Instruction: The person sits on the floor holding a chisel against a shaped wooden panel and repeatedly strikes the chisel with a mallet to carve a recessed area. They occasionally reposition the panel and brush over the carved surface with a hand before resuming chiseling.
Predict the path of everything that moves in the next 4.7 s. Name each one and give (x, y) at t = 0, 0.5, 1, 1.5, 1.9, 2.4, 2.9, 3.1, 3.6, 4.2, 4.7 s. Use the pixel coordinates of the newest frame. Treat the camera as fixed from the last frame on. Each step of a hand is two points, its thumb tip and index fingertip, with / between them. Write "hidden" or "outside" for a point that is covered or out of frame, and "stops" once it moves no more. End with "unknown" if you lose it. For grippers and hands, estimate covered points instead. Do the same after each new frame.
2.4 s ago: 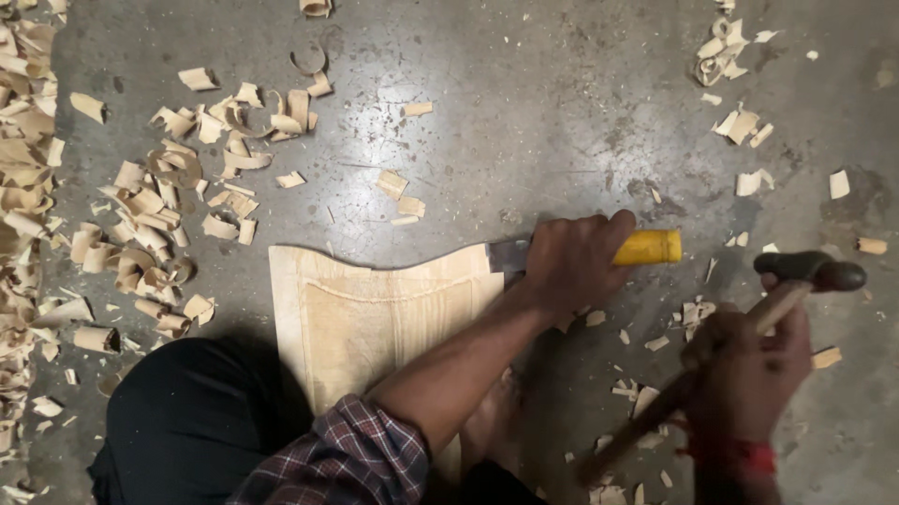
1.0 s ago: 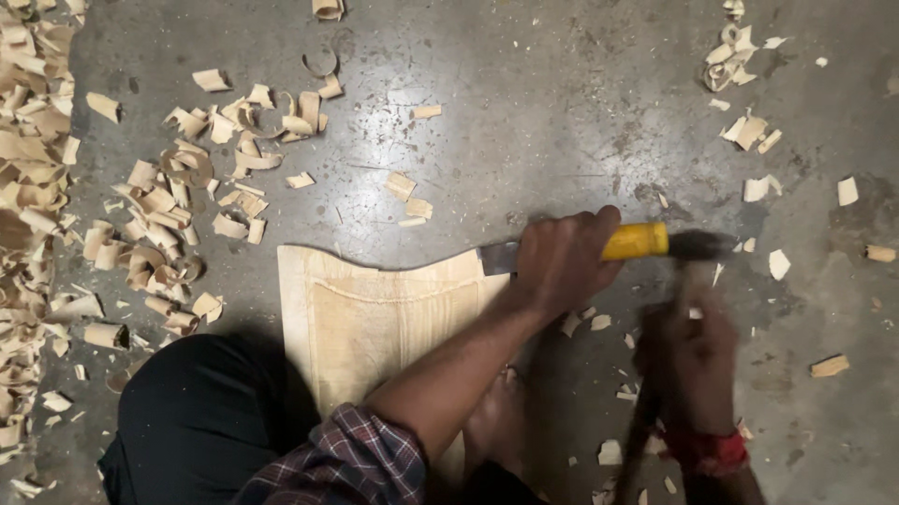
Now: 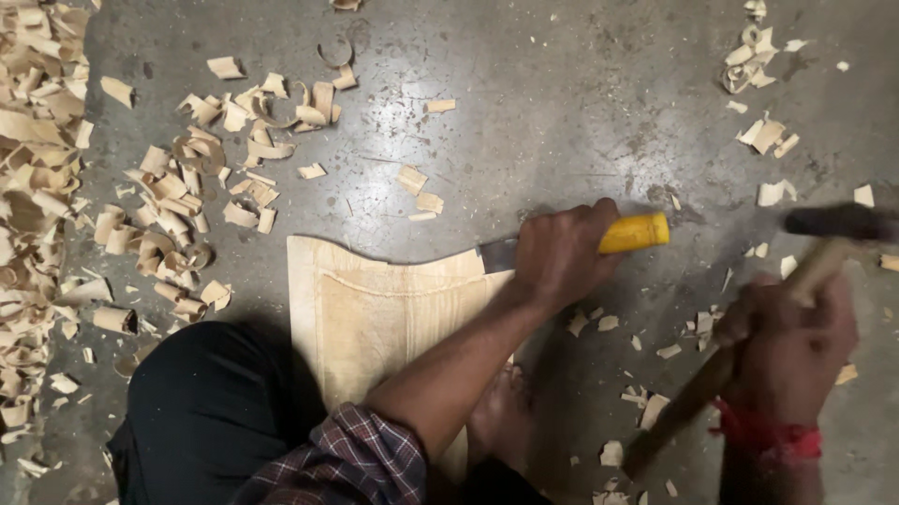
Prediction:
yellow-handled chisel: (576, 243) (576, 239) (577, 237) (562, 232) (565, 233) (556, 233) (543, 241) (542, 244) (557, 310) (581, 244) (585, 245)
wooden-handled hammer: (773, 309) (768, 305) (698, 315) (671, 314) (755, 289) (672, 305) (647, 328) (781, 313) (723, 352) (787, 341) (790, 330)
left hand: (622, 246)/(605, 225) (617, 244)/(600, 220) (612, 234)/(595, 217) (601, 233)/(585, 212) (600, 233)/(582, 211) (591, 238)/(580, 213) (581, 247)/(564, 226) (582, 248)/(565, 226) (597, 306)/(596, 291) (627, 249)/(609, 229) (629, 254)/(618, 228)
right hand: (739, 294)/(751, 280) (736, 278)/(728, 281) (701, 298)/(714, 276) (696, 310)/(715, 262) (700, 296)/(742, 246) (714, 301)/(719, 257) (661, 332)/(670, 303) (745, 309)/(756, 283) (701, 342)/(748, 283) (756, 325)/(836, 267) (762, 320)/(840, 271)

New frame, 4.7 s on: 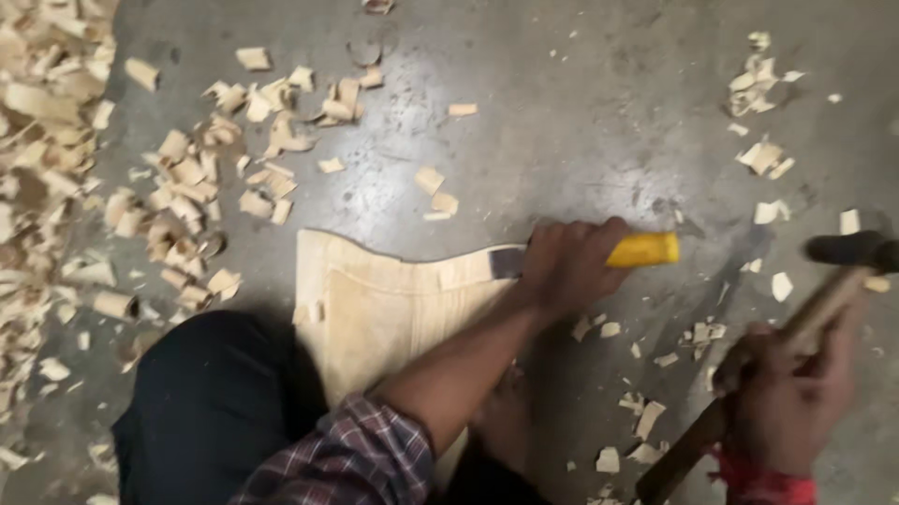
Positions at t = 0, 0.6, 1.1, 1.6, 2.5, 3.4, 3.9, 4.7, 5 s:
yellow-handled chisel: (586, 255) (577, 253) (574, 250) (573, 253) (562, 251) (543, 252) (528, 248) (591, 326) (562, 252)
wooden-handled hammer: (780, 344) (682, 336) (645, 352) (675, 335) (656, 343) (633, 337) (625, 338) (695, 375) (739, 372)
left hand: (627, 266)/(617, 241) (619, 258)/(602, 235) (613, 255)/(597, 232) (609, 259)/(600, 235) (596, 256)/(585, 235) (575, 259)/(566, 238) (570, 256)/(552, 236) (598, 306)/(593, 294) (582, 255)/(572, 242)
right hand: (754, 332)/(826, 289) (669, 336)/(726, 276) (647, 349)/(674, 301) (655, 338)/(698, 280) (654, 344)/(684, 296) (640, 333)/(644, 334) (615, 348)/(636, 297) (668, 367)/(672, 364) (706, 378)/(725, 366)

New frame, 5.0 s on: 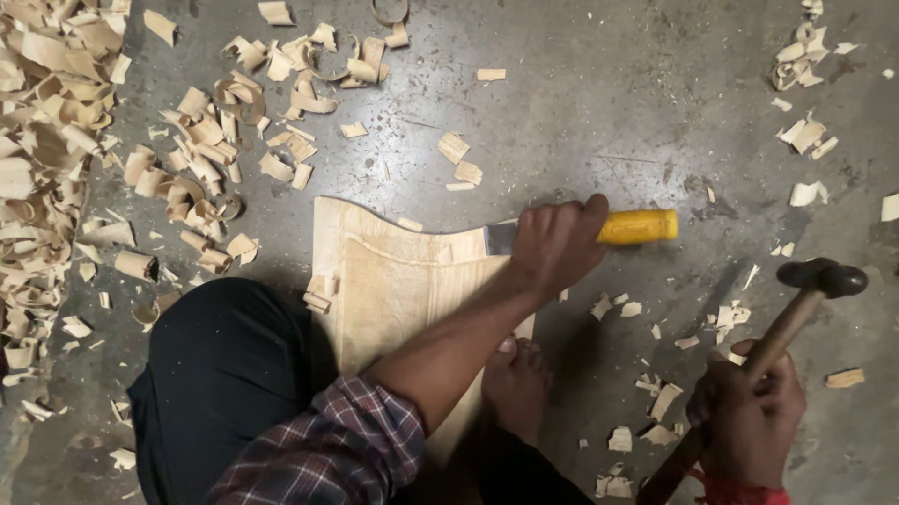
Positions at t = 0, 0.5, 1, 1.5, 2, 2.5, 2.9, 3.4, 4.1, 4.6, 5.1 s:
yellow-handled chisel: (582, 231) (569, 232) (579, 232) (579, 225) (573, 234) (564, 228) (557, 230) (550, 226) (545, 228) (538, 230) (531, 232)
wooden-handled hammer: (759, 359) (668, 327) (670, 331) (659, 334) (674, 332) (658, 335) (638, 316) (629, 318) (809, 300) (799, 299) (808, 323)
left hand: (602, 235)/(593, 221) (592, 244)/(581, 221) (600, 243)/(587, 220) (596, 237)/(584, 216) (591, 241)/(584, 223) (588, 242)/(572, 219) (576, 239)/(569, 215) (570, 237)/(563, 210) (565, 241)/(560, 209) (552, 242)/(543, 217) (549, 241)/(538, 218)
right hand: (723, 364)/(744, 352) (653, 332)/(650, 326) (653, 340)/(655, 339) (649, 333)/(640, 347) (669, 334)/(658, 346) (654, 340)/(644, 350) (638, 327)/(639, 326) (635, 325)/(638, 319) (752, 333)/(745, 329) (753, 330)/(744, 328) (731, 331)/(728, 331)

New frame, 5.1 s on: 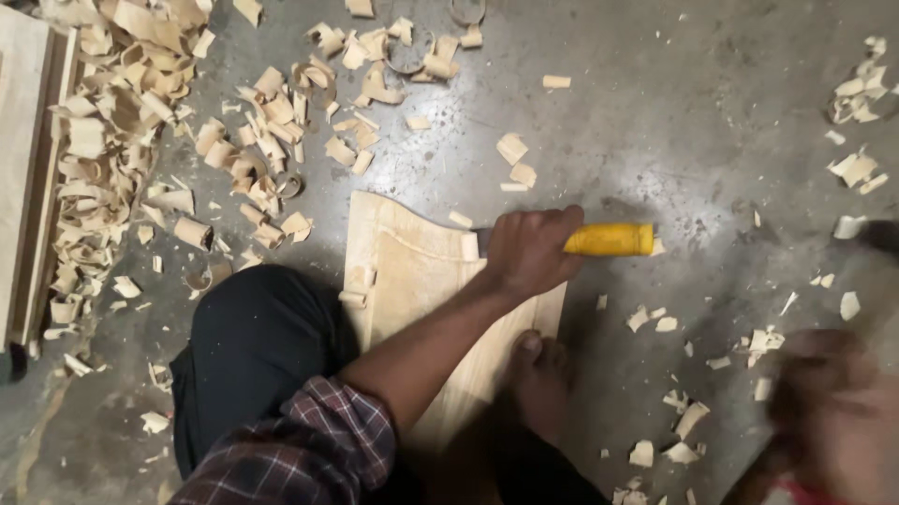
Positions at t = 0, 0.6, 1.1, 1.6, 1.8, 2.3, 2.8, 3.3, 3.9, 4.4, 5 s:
yellow-handled chisel: (565, 241) (558, 240) (551, 242) (542, 243) (530, 242) (499, 234) (477, 235) (600, 228) (585, 225) (583, 225) (571, 230)
wooden-handled hammer: (836, 358) (837, 395) (813, 385) (787, 379) (655, 342) (680, 345) (660, 342) (795, 359) (783, 321) (751, 300) (697, 316)
left hand: (581, 251)/(574, 228) (567, 252)/(564, 228) (556, 252)/(558, 229) (552, 251)/(547, 234) (540, 251)/(537, 235) (509, 246)/(510, 226) (495, 243)/(500, 200) (614, 228)/(608, 211) (603, 233)/(593, 210) (599, 235)/(588, 211) (591, 237)/(579, 215)
right hand: (755, 359)/(752, 359) (787, 341)/(782, 339) (766, 339)/(766, 328) (702, 337)/(699, 343) (641, 362)/(645, 354) (647, 360)/(660, 372) (659, 302)/(651, 338) (813, 308)/(823, 297) (736, 285)/(759, 265) (711, 277)/(717, 270) (676, 318)/(673, 317)

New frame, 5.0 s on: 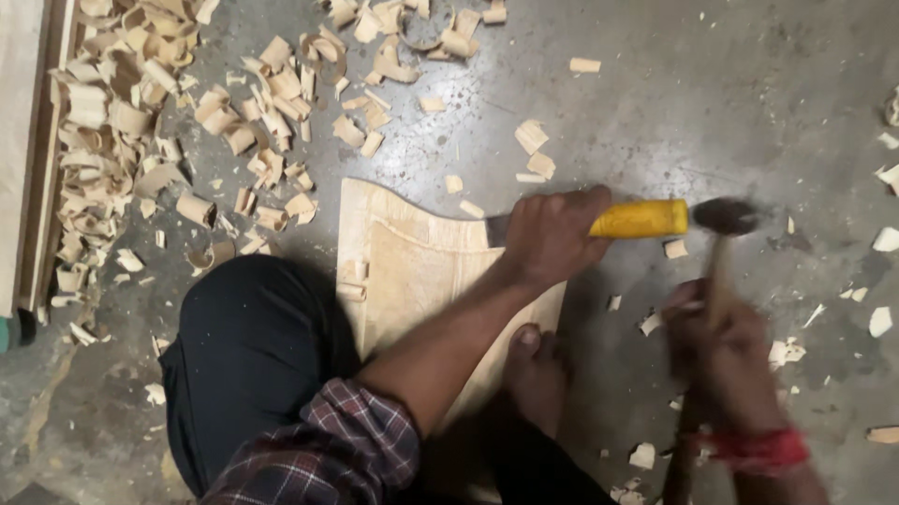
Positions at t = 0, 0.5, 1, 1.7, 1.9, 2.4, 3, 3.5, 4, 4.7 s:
yellow-handled chisel: (587, 223) (584, 221) (582, 224) (578, 225) (568, 229) (562, 225) (556, 225) (549, 228) (529, 230) (522, 225)
wooden-handled hammer: (712, 320) (743, 310) (783, 305) (685, 315) (771, 318) (821, 346) (801, 349) (743, 336) (624, 323) (792, 342)
left hand: (607, 232)/(597, 209) (601, 231)/(592, 207) (597, 235)/(593, 209) (591, 236)/(588, 212) (582, 236)/(581, 215) (573, 239)/(571, 215) (568, 234)/(567, 213) (559, 239)/(555, 219) (545, 237)/(541, 221) (535, 234)/(530, 218)
right hand: (690, 321)/(686, 319) (721, 310)/(720, 300) (751, 311)/(745, 307) (733, 308)/(719, 290) (731, 334)/(732, 325) (768, 338)/(766, 334) (788, 306)/(775, 315) (690, 307)/(686, 309) (646, 306)/(645, 307) (691, 331)/(703, 314)

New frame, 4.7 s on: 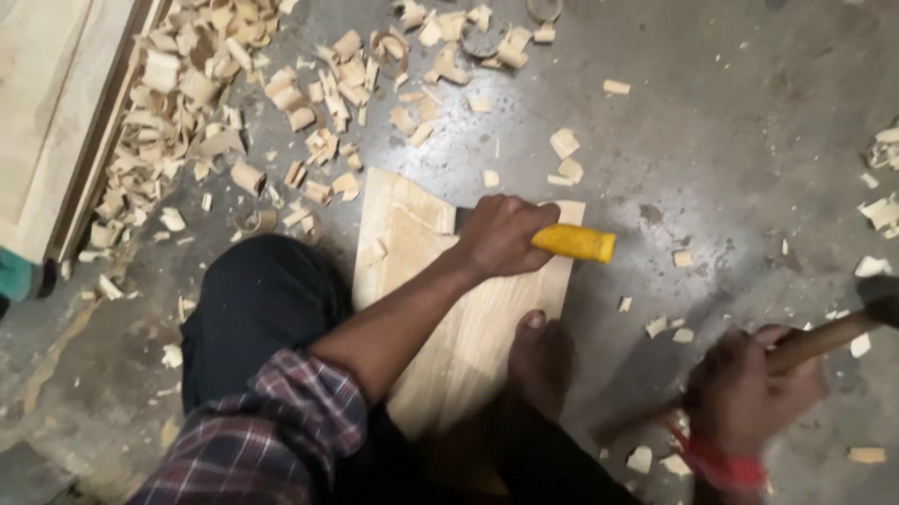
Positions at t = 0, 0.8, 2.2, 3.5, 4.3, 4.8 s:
yellow-handled chisel: (535, 234) (461, 159) (538, 269) (533, 251) (525, 246) (521, 241)
wooden-handled hammer: (780, 358) (649, 371) (622, 350) (724, 420) (670, 362) (645, 357)
left hand: (547, 244)/(544, 229) (474, 179)/(488, 164) (549, 285)/(558, 265) (542, 266)/(545, 248) (532, 259)/(533, 240) (532, 257)/(529, 238)
right hand: (687, 344)/(699, 329) (632, 361)/(637, 355) (608, 329)/(623, 331) (736, 373)/(735, 379) (632, 348)/(621, 351) (628, 344)/(627, 339)

